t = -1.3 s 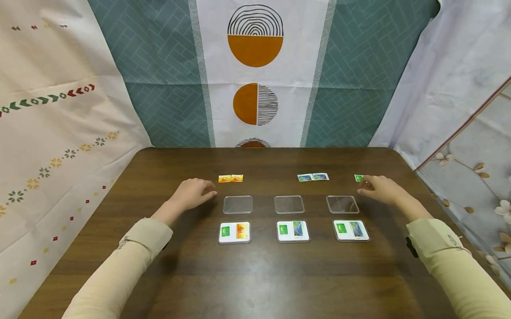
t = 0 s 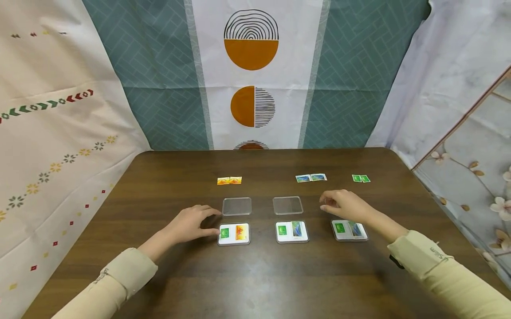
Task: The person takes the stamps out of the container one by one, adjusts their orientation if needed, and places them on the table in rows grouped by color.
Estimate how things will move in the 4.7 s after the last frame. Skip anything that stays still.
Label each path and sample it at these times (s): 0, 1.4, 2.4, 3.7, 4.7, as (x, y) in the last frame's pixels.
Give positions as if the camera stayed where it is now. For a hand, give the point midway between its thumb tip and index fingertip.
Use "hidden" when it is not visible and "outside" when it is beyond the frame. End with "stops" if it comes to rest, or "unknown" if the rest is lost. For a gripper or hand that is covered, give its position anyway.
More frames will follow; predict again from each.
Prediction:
left hand: (218, 225) (219, 237) stops
right hand: (320, 207) (264, 229) (231, 229) (223, 234) (223, 233)

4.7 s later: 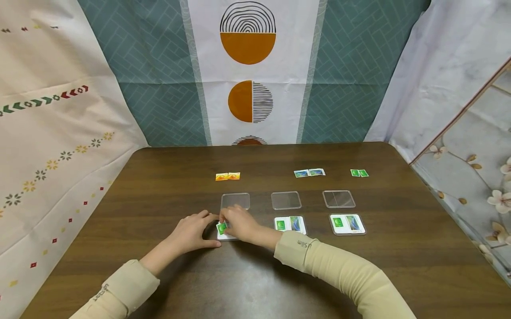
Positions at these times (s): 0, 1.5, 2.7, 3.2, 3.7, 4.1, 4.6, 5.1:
green stamp: (222, 228) (227, 227) (251, 228) (268, 218) (289, 209) (299, 202) (310, 189) (327, 178)
right hand: (221, 229) (225, 225) (249, 226) (267, 217) (289, 209) (299, 201) (310, 188) (327, 176)

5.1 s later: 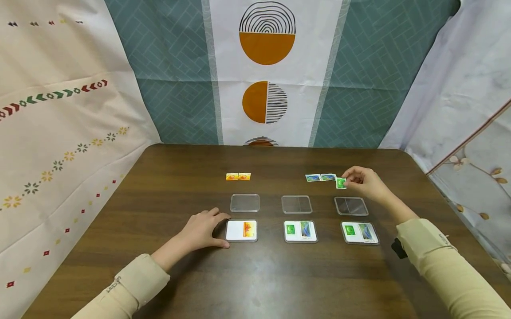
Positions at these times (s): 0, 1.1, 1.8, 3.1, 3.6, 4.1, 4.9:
green stamp: (341, 183) (364, 176) (360, 177) stops
right hand: (341, 182) (364, 174) (361, 174) (362, 177) stops

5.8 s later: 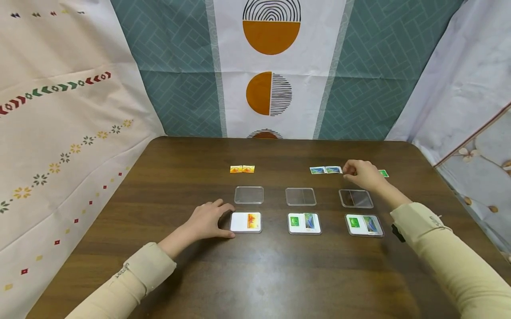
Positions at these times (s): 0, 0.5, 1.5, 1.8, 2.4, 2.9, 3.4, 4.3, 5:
right hand: (343, 175) (322, 189) (284, 210) (271, 214) (260, 217) (253, 221) stops

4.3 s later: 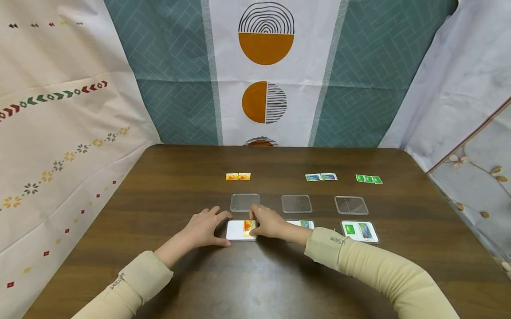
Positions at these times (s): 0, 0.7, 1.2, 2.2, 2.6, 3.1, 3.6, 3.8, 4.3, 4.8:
yellow-orange stamp: (249, 228) (249, 230) (249, 230) (258, 220) (266, 213) (270, 206) (272, 198) (273, 195) (271, 193) (272, 186)
right hand: (249, 228) (250, 228) (247, 226) (258, 219) (266, 212) (270, 205) (275, 196) (275, 192) (272, 190) (273, 184)

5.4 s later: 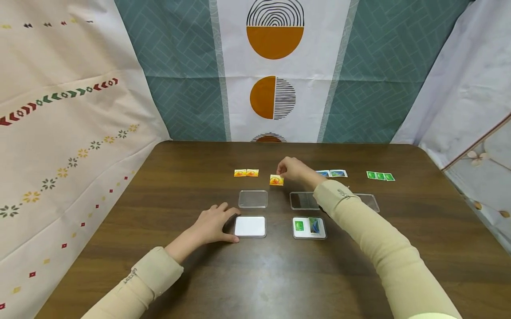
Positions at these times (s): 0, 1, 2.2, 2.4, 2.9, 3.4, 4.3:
yellow-orange stamp: (276, 180) (266, 174) stops
right hand: (278, 177) (267, 170) (266, 168) (265, 168) (269, 168) (274, 168) (285, 170)

